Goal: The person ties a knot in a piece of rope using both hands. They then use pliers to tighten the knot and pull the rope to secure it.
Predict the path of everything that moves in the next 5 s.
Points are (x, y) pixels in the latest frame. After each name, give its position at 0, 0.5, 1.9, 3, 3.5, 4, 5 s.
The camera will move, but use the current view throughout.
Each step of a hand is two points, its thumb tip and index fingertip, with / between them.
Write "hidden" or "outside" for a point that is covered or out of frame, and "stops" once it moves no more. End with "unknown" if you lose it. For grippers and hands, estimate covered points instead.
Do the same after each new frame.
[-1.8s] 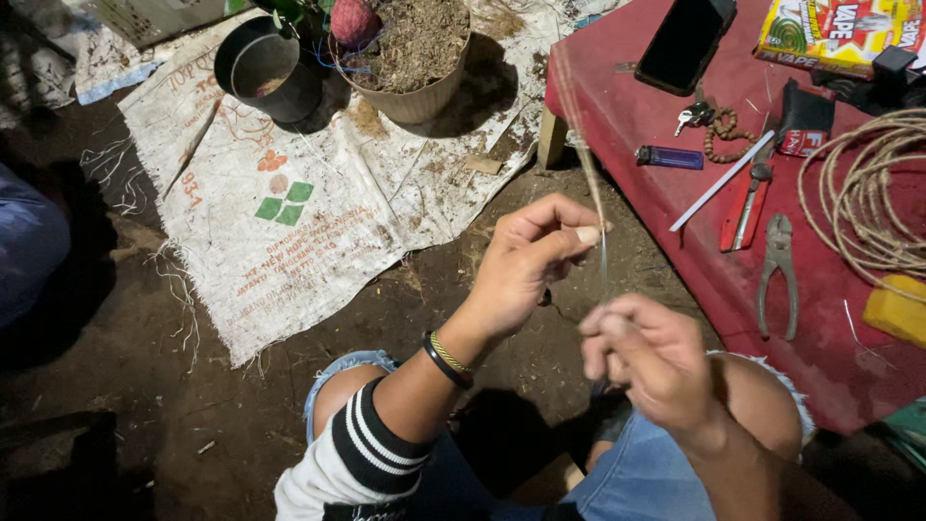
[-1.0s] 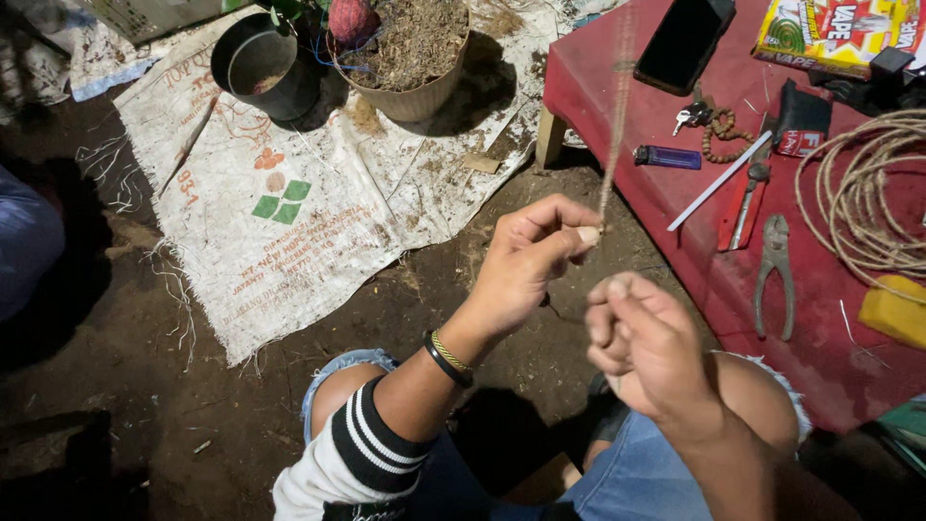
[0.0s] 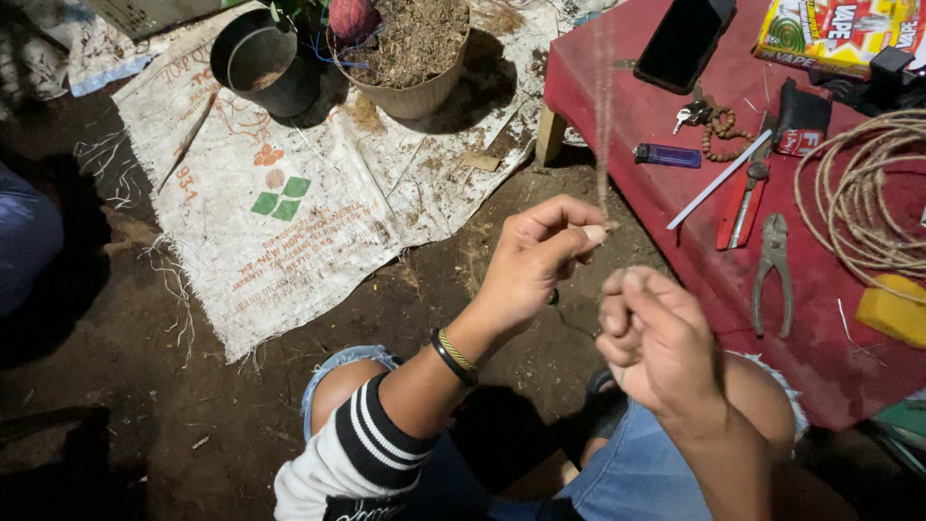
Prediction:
twine-wrapped wire (thin tan rope): (605, 217) (608, 221) (567, 237) (513, 206) (487, 232) (499, 220) (498, 205)
left hand: (594, 233)/(601, 227) (598, 234)/(604, 232) (536, 249)/(545, 252) (476, 195)/(476, 191) (441, 163)/(444, 169) (450, 177)/(443, 163) (439, 159)/(434, 170)
right hand: (636, 280)/(616, 286) (651, 284)/(637, 291) (601, 234)/(576, 203) (557, 233)/(531, 210) (527, 290)/(508, 296) (542, 268)/(525, 278) (544, 230)/(532, 234)

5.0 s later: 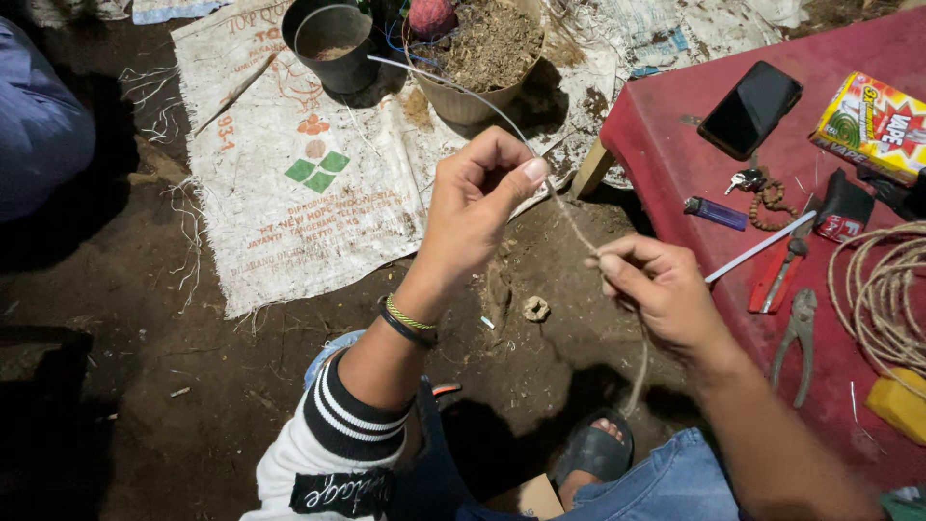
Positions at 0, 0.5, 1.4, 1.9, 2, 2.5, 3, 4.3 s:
twine-wrapped wire (thin tan rope): (573, 226) (573, 225) (569, 222) (577, 220) (579, 221) (572, 221) (560, 227) (546, 221)
left hand: (540, 168)/(529, 177) (537, 179)/(538, 165) (520, 152)/(500, 171) (526, 177)/(521, 179) (525, 180)/(517, 183) (516, 176)/(514, 176) (516, 178)/(518, 174) (483, 156)/(486, 161)
right hand: (604, 259)/(589, 261) (625, 272)/(604, 273) (603, 283)/(590, 274) (637, 259)/(628, 254) (640, 257)/(629, 253) (629, 276)/(626, 268) (625, 293)/(610, 300) (648, 313)/(634, 313)

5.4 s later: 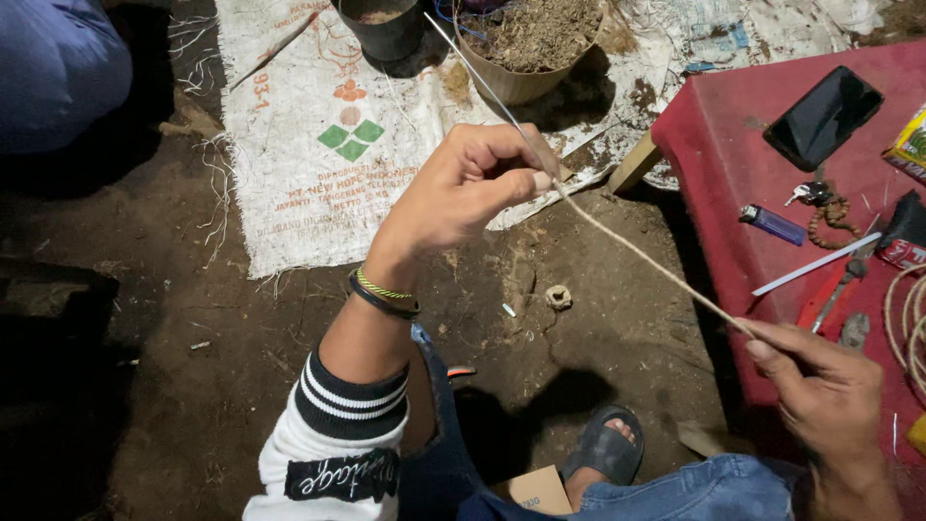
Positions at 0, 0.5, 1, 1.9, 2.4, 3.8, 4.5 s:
twine-wrapped wire (thin tan rope): (608, 232) (617, 225) (625, 218) (595, 221) stops
left hand: (546, 179)/(554, 184) (546, 163)/(547, 170) (562, 148)/(556, 155) (559, 149)/(539, 159) (545, 154)/(531, 167) (535, 144)/(534, 155) (541, 155)/(537, 165)
right hand: (755, 340)/(752, 325) (766, 350)/(769, 338) (779, 343)/(768, 334) (663, 372)/(645, 379) (698, 340)/(682, 334) (707, 345)/(689, 342) (672, 356)/(670, 357)

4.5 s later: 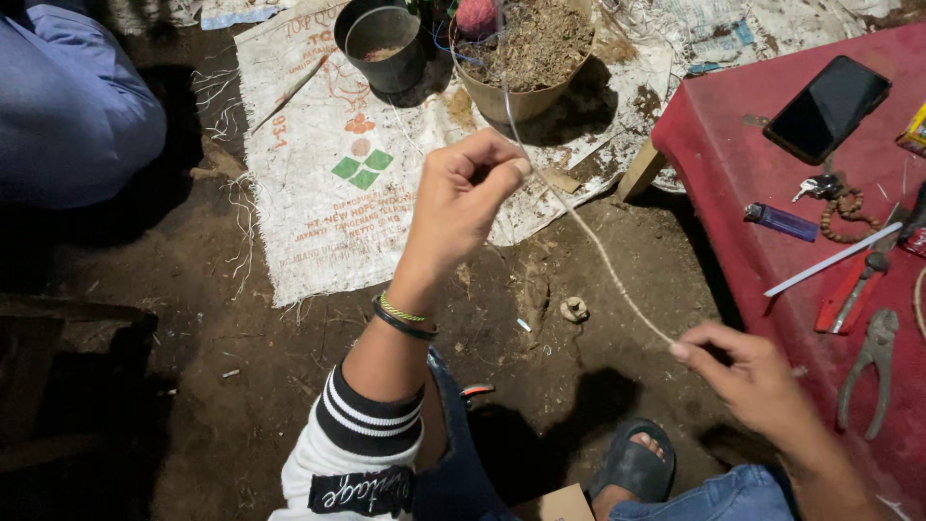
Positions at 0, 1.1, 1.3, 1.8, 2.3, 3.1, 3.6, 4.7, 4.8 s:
twine-wrapped wire (thin tan rope): (582, 224) (574, 214) (602, 203) (601, 203) (607, 195) (613, 197) (607, 201) stops
left hand: (522, 166)/(520, 175) (500, 140)/(505, 145) (532, 155)/(532, 164) (555, 141)/(556, 147) (537, 112)/(543, 117) (550, 132)/(553, 140) (545, 124)/(548, 131) (532, 115)/(537, 123) (543, 125)/(545, 133)
right hand: (682, 354)/(682, 356) (703, 336)/(690, 344) (691, 331)/(706, 351) (704, 355)/(705, 365) (734, 321)/(719, 327) (692, 329)/(708, 340) (709, 330)/(705, 333) (746, 314)/(740, 326) (705, 334)/(708, 342)

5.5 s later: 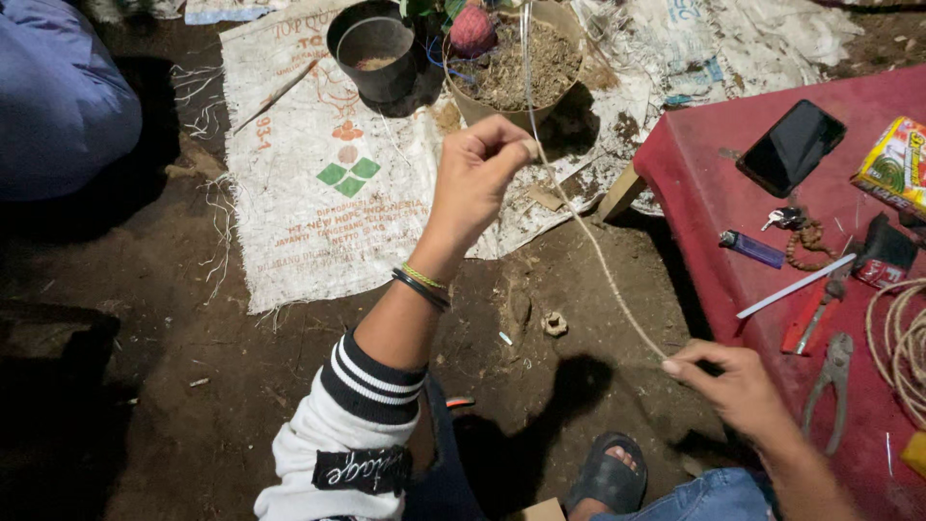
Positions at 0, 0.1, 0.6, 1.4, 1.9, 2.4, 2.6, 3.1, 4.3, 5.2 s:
twine-wrapped wire (thin tan rope): (582, 224) (603, 222) (593, 223) (611, 211) (610, 211) (613, 209) (592, 219) (603, 216) (585, 218) (567, 232)
right hand: (674, 368)/(672, 371) (668, 353)/(672, 364) (669, 356)/(675, 365) (707, 316)/(703, 331) (699, 320)/(688, 333) (689, 326)/(692, 339) (718, 330)/(703, 341) (720, 318)/(690, 338) (697, 334)/(688, 357) (655, 368)/(652, 368)

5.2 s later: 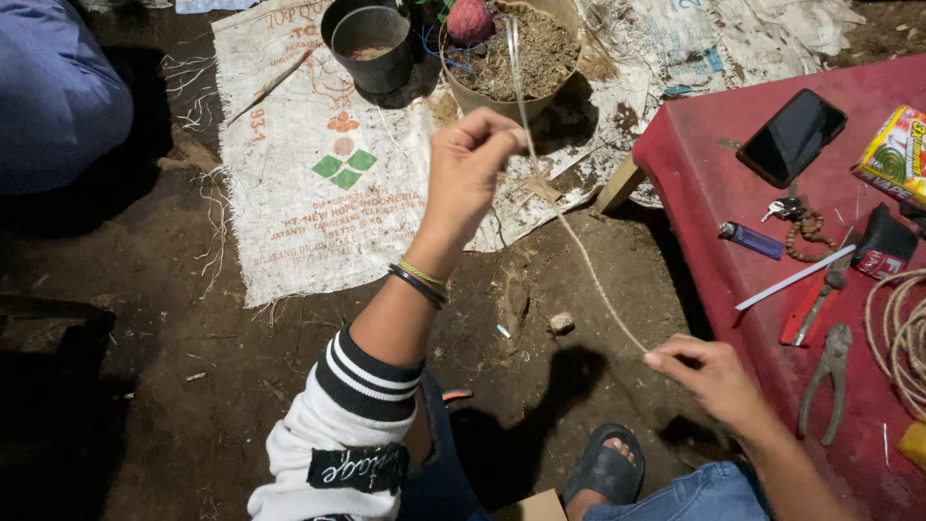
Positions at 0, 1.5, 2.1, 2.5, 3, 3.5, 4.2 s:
twine-wrapped wire (thin tan rope): (567, 226) (607, 192) (611, 204) (602, 207) (598, 209) (589, 207) (614, 194)
left hand: (516, 133)/(523, 141) (522, 133)/(528, 138) (525, 128)/(530, 135) (516, 123)/(518, 127) (523, 128)/(526, 135) (512, 121)/(513, 127) (535, 138)/(538, 141)
right hand: (653, 361)/(650, 361) (679, 324)/(679, 329) (672, 325)/(662, 339) (696, 329)/(685, 336) (675, 350)/(663, 371) (699, 352)/(685, 354) (699, 338)/(692, 336)

